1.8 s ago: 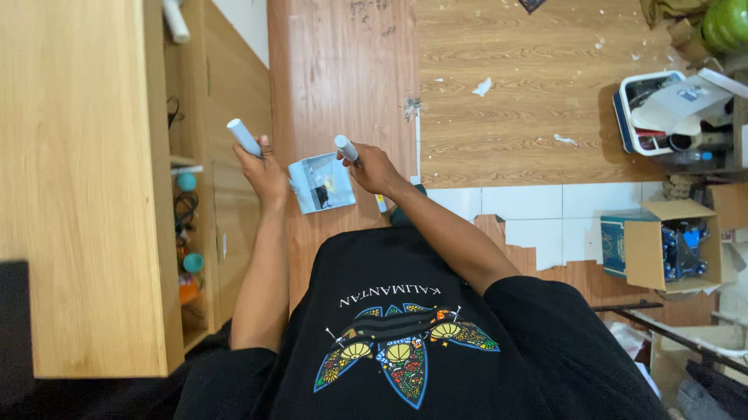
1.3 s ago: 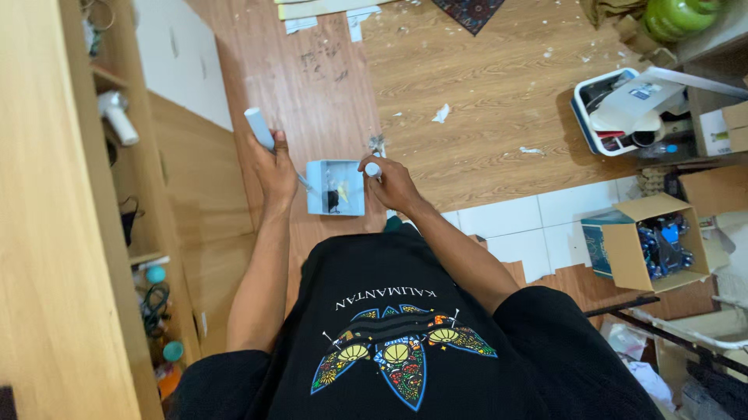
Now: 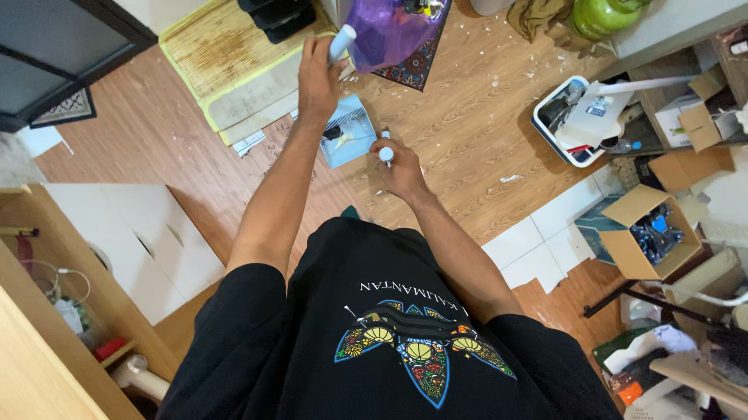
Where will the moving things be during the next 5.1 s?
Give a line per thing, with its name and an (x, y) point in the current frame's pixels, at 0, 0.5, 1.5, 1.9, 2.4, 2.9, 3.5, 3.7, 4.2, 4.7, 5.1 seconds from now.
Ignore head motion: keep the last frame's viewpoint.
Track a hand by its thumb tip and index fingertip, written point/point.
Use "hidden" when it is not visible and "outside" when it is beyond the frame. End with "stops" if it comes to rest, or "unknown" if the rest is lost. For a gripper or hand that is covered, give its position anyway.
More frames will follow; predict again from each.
light blue long-handled dustpan: (346, 129) (343, 129) (348, 156) stops
light blue broom: (386, 152) (391, 157) (442, 238) (398, 294) outside outside outside outside outside outside outside
left hand: (344, 60)/(335, 38) (325, 57)/(296, 15) (434, 275)/(438, 284) (408, 348)/(417, 347) outside outside outside outside outside outside outside
right hand: (383, 163)/(375, 148) (385, 176)/(380, 171) (426, 269)/(421, 271) (403, 328)/(401, 328) outside outside outside outside outside outside (376, 410)/(374, 409)

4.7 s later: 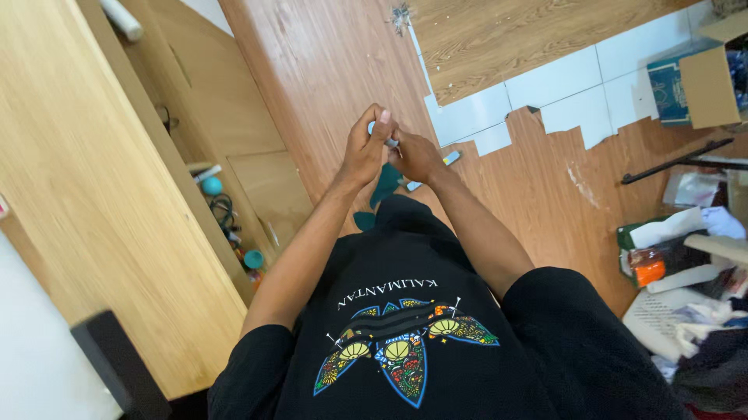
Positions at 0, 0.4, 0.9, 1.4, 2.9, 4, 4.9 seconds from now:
light blue broom: (437, 168) (422, 108) (372, 16) (478, 155) outside outside outside
left hand: (385, 116)/(388, 132) (358, 75)/(364, 93) (362, 47)/(359, 62) (413, 84)/(406, 107) outside outside outside
right hand: (392, 152)/(386, 134) (369, 106)/(366, 100) (335, 66)/(336, 52) (414, 141)/(416, 124) (390, 28)/(394, 18) outside outside

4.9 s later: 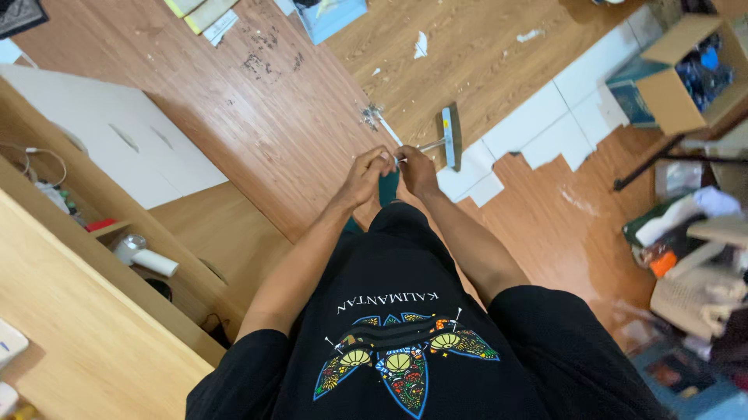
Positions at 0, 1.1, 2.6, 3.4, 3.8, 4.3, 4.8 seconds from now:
light blue broom: (448, 139) (194, 144) outside (42, 36) (48, 82) (200, 189) (291, 229)
left hand: (385, 151)/(386, 169) (227, 211)/(233, 222) (56, 113)/(90, 112) (104, 85)/(110, 79) (88, 126)/(114, 126) (228, 211)/(239, 195) (320, 256)/(323, 239)
right hand: (400, 163)/(398, 154) (257, 194)/(236, 192) (128, 94)/(106, 89) (154, 81)/(143, 85) (151, 107)/(140, 116) (259, 181)/(256, 197) (332, 219)/(327, 228)

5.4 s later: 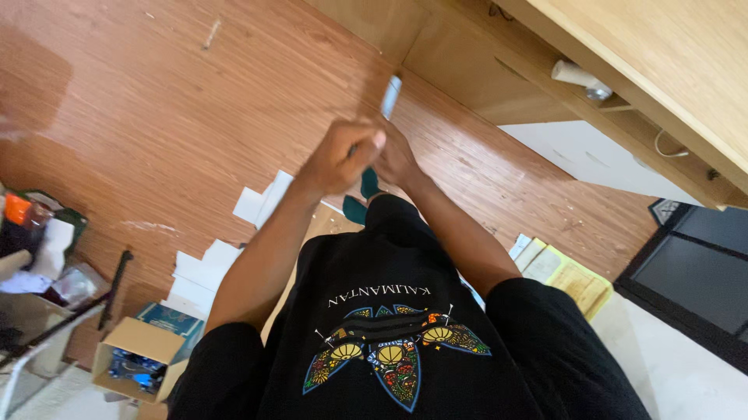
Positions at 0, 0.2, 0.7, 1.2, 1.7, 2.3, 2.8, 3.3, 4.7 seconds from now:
light blue broom: (390, 99) (439, 125) (451, 138) (322, 78) (212, 27) (357, 168) (253, 79) outside (183, 91)
left hand: (380, 138)/(363, 154) (375, 134)/(370, 159) (382, 101)/(382, 117) (268, 66)/(272, 82) (150, 29)/(157, 58) (293, 147)/(276, 146) (173, 74)/(153, 77) (9, 13)/outside (120, 97)/(124, 109)
right hand: (358, 145)/(356, 126) (384, 158)/(377, 139) (390, 138)/(396, 129) (290, 95)/(296, 84) (211, 72)/(214, 58) (318, 165)/(326, 153) (222, 101)/(233, 90) (83, 49)/(81, 23) (188, 122)/(190, 116)

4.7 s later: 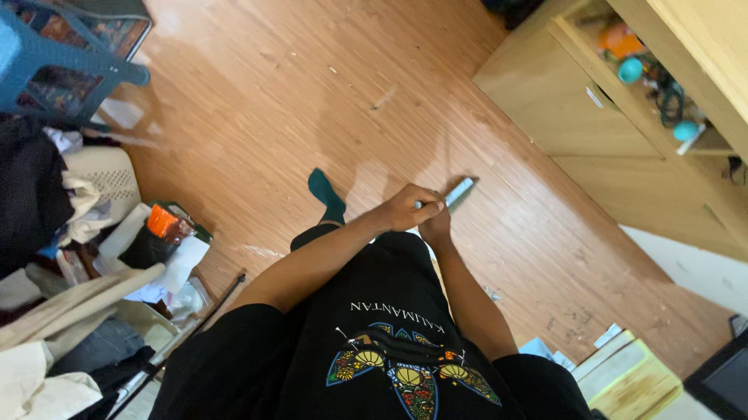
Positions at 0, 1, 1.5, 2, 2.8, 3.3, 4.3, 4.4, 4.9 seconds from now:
light blue broom: (457, 194) (321, 145) (405, 261) (299, 163) (214, 173) (322, 267) (135, 54) (123, 47) (245, 171)
left hand: (439, 208)/(432, 215) (345, 179)/(333, 188) (389, 236)/(381, 246) (324, 192)/(315, 195) (219, 233)/(214, 233) (291, 265)/(292, 268) (156, 151)/(154, 157) (137, 152)/(138, 158) (173, 154)/(185, 169)
right hand: (417, 204)/(419, 199) (336, 178)/(338, 168) (380, 242)/(386, 237) (317, 180)/(321, 167) (243, 220)/(254, 198) (308, 256)/(311, 249) (197, 123)/(202, 110) (189, 122)/(193, 109) (234, 180)/(240, 171)

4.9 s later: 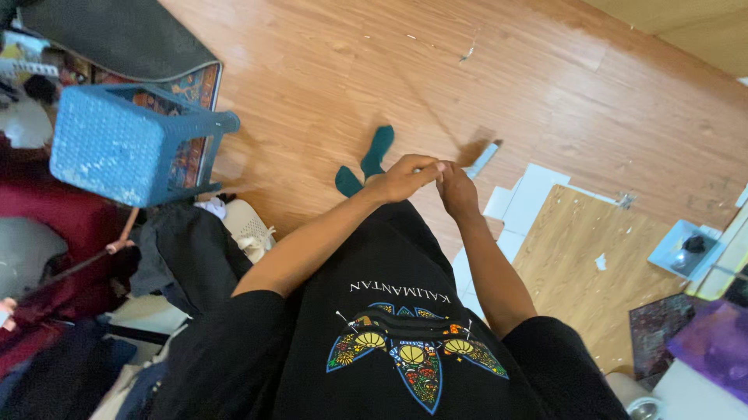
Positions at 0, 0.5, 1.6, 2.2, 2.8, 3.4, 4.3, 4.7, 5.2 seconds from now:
light blue broom: (480, 161) (448, 82) (466, 17) outside outside outside outside outside outside
left hand: (443, 168)/(443, 179) (404, 82)/(404, 99) (415, 54)/(399, 49) outside outside outside outside outside outside
right hand: (438, 178)/(441, 167) (405, 105)/(402, 90) (414, 85)/(410, 68) (305, 17)/outside outside (317, 23)/(326, 13) outside outside outside

